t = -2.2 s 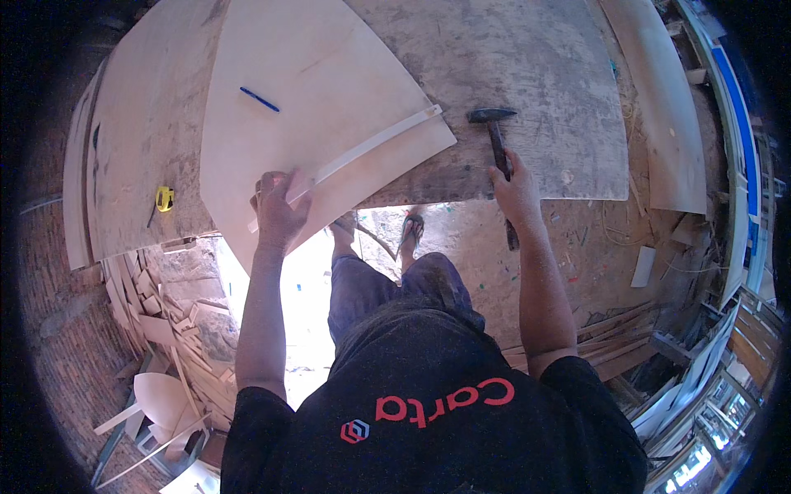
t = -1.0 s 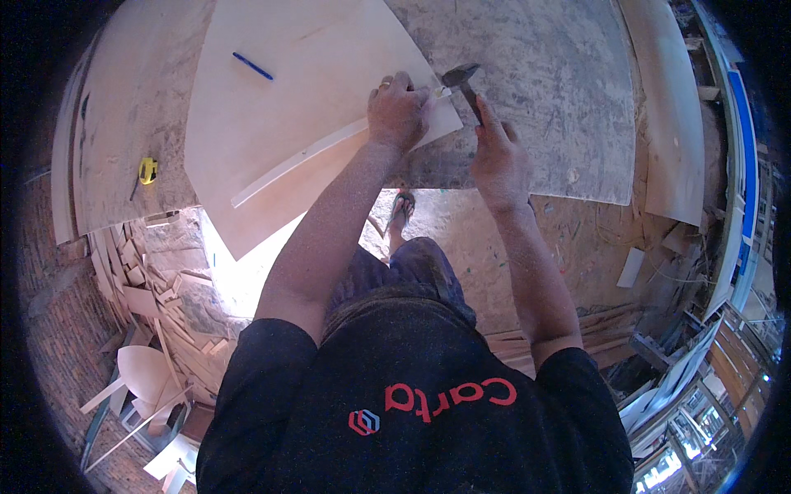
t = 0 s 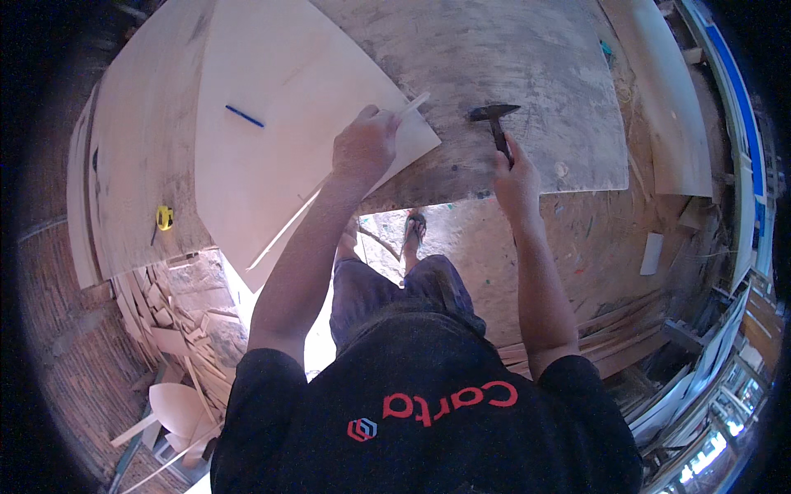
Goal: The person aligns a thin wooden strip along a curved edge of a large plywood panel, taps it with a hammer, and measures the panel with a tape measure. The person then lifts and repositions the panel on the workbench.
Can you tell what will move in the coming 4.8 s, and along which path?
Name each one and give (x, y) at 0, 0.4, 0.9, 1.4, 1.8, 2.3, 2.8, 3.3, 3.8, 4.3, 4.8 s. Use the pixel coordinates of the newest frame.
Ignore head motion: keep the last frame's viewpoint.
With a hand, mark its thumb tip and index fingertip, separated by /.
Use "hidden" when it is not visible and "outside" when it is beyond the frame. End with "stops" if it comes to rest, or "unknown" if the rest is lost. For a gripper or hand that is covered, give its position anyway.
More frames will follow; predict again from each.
thin wooden strip: (324, 185) (361, 194) (313, 200) (272, 166) (289, 95) (281, 109) (279, 110) (304, 78) (282, 116) stops
hammer: (499, 138) (491, 121) stops
blue pen: (245, 116) (245, 116) (245, 116) (245, 116) (245, 116) (214, 132) (203, 147) (211, 154) (210, 150) (199, 165) (199, 165)
left hand: (398, 122)/(389, 125) (406, 152)/(403, 154) (410, 183)/(403, 173) (382, 160)/(378, 144) (273, 153)/(267, 138) (257, 140)/(253, 135) (255, 129)/(235, 112) (246, 166)/(234, 157) (233, 167)/(217, 166) (253, 144)/(244, 131) (252, 138)/(248, 130)
right hand: (500, 153)/(508, 130) (438, 142)/(441, 119) (439, 156)/(442, 137) (398, 161)/(393, 139) (393, 106)/(398, 97) (388, 105)/(384, 97) (380, 88)/(371, 82) (405, 79)/(400, 72) (383, 95)/(376, 89) stops

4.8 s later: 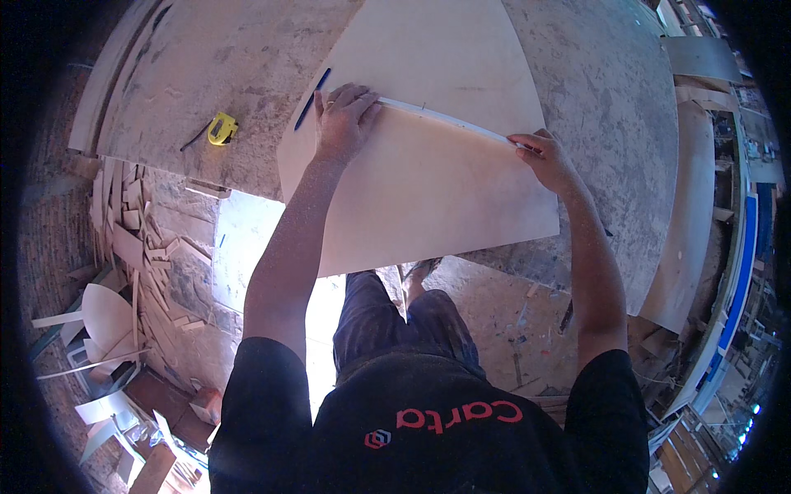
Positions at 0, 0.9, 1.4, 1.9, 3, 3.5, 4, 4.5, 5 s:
yellow tape measure: (222, 128) (222, 128) (222, 128) (222, 128) (241, 122) (247, 167) (296, 260) (264, 249) (270, 247)
left hand: (377, 107)/(375, 96) (401, 117)/(367, 98) (409, 118)/(359, 79) (402, 118)/(358, 77) (252, 134)/(242, 109) (259, 178)/(258, 161) (314, 261)/(308, 249) (279, 246)/(267, 252) (293, 243)/(277, 245)
right hand: (518, 151)/(513, 140) (523, 141)/(511, 127) (521, 140)/(508, 127) (513, 141)/(501, 127) (559, 299)/(571, 293) (395, 268)/(402, 254) (357, 251)/(365, 245) (557, 177)/(560, 180) (563, 176)/(565, 177)

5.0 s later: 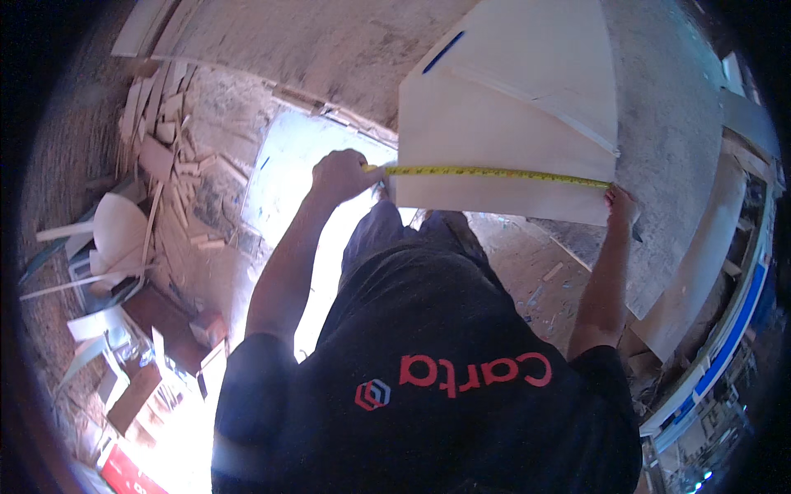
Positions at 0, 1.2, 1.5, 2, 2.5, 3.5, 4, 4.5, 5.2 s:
thin wooden strip: (539, 104) (539, 107) (542, 109) (541, 109) (541, 111) (525, 132) (510, 124) (513, 129) (529, 129)
yellow tape measure: (358, 170) (345, 77) stops
left hand: (382, 172)/(359, 171) (481, 141)/(480, 86) (491, 150)/(489, 84) (488, 148)/(488, 82) (493, 139)/(485, 77) (509, 118)/(517, 70) (536, 118)/(534, 78) (537, 116)/(529, 75) (490, 110)/(525, 72)
right hand: (612, 181)/(613, 183) (602, 158)/(611, 148) (601, 154)/(606, 146) (602, 152)/(602, 148) (597, 166)/(597, 163) (520, 218)/(520, 218) (446, 194)/(456, 191) (463, 209)/(468, 207) (501, 217)/(507, 216)

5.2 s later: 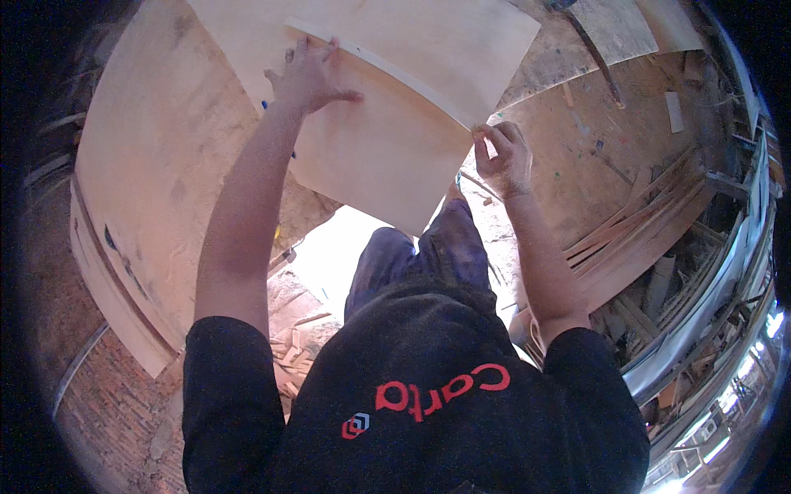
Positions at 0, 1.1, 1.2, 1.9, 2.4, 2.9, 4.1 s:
thin wooden strip: (389, 69) (382, 78) (385, 76) (367, 48) (385, 80) (369, 76) (445, 51)
hammer: (586, 37) (586, 37) (586, 37) (586, 37) (586, 37) hidden (569, 30)
left hand: (361, 93)/(333, 40) (384, 210)/(384, 220) (397, 207)/(399, 214) (397, 209)/(402, 218) (368, 212)/(353, 219) (378, 156)/(362, 151) (444, 80)/(427, 69)
right hand: (479, 138)/(480, 131) (439, 159)/(416, 156) (436, 156)/(414, 156) (349, 119)/(331, 118) (409, 24)/(376, 20) (375, 28)/(366, 27) (561, 36)/(579, 32)

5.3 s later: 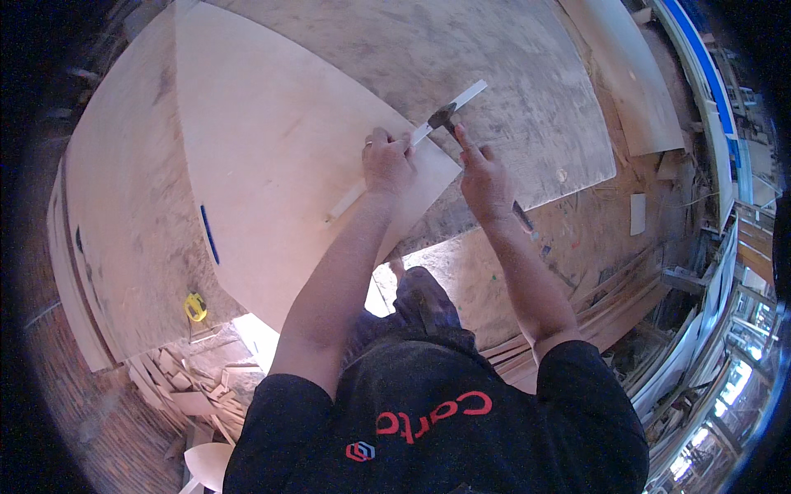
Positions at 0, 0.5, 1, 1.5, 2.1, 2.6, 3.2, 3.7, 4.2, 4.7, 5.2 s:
thin wooden strip: (414, 138) (391, 130) (269, 199) (270, 201) (271, 199) (279, 196) (284, 196) (285, 197) (282, 206) (284, 211) (271, 205)
hammer: (457, 136) (495, 152) (481, 167) (490, 177) (485, 180) (383, 185) (282, 191) (280, 193) (346, 155) (439, 154) (439, 154)
curved plywood panel: (303, 154) (303, 154) (303, 154) (303, 154) (303, 154) (303, 154) (303, 154) (303, 154) (303, 154) (282, 178) (285, 183)
left hand: (408, 151)/(407, 137) (384, 140)/(382, 124) (270, 215)/(264, 204) (273, 208)/(267, 202) (273, 208)/(266, 200) (280, 209)/(273, 195) (284, 204)/(283, 194) (286, 199)/(284, 193) (288, 211)/(271, 200) (300, 319)/(299, 320) (303, 313)/(304, 313)
right hand: (466, 159)/(458, 130) (491, 168)/(500, 143) (482, 183)/(492, 161) (489, 188)/(500, 167) (482, 195)/(493, 173) (410, 194)/(397, 169) (333, 180)/(297, 166) (329, 180)/(296, 165) (384, 156)/(369, 134) (316, 238)/(293, 232) (256, 253)/(248, 250)

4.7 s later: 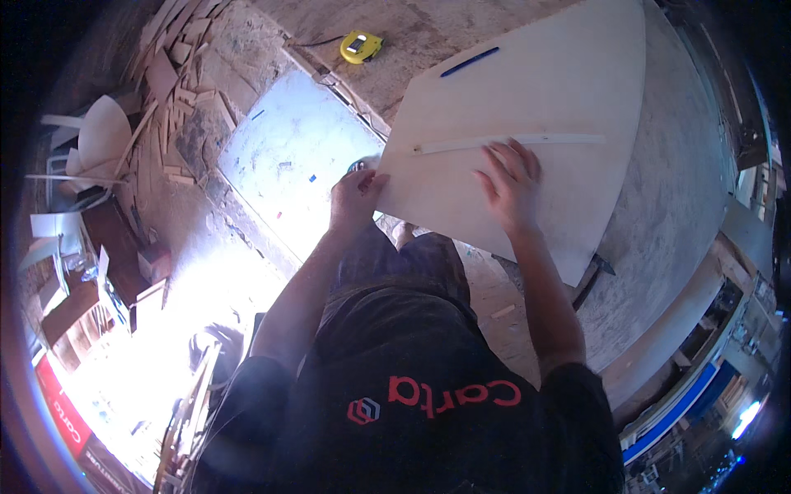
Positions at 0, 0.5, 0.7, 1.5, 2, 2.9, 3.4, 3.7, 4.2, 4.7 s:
thin wooden strip: (509, 141) (511, 125) (510, 134) (514, 154) (517, 155) (515, 131) (521, 126) stops
blue pen: (470, 62) (470, 62) (470, 62) (470, 62) (470, 62) (470, 62) (469, 58) (484, 69) (482, 79) (495, 38)
left hand: (383, 177)/(373, 173) (391, 178)/(383, 177) (391, 179)/(384, 179) (389, 180)/(385, 181) (386, 179)/(378, 185) (358, 153)/(348, 150) (443, 35)/(438, 34) (483, 57)/(481, 51) (473, 72)/(477, 72) (480, 45)/(488, 40)
right hand: (486, 176)/(491, 154) (445, 111)/(446, 100) (446, 135)/(444, 126) (462, 190)/(453, 179) (461, 195)/(452, 183) (458, 114)/(458, 102) (465, 96)/(469, 81) (468, 84)/(474, 72) (467, 86)/(473, 77) (473, 87)/(481, 79)

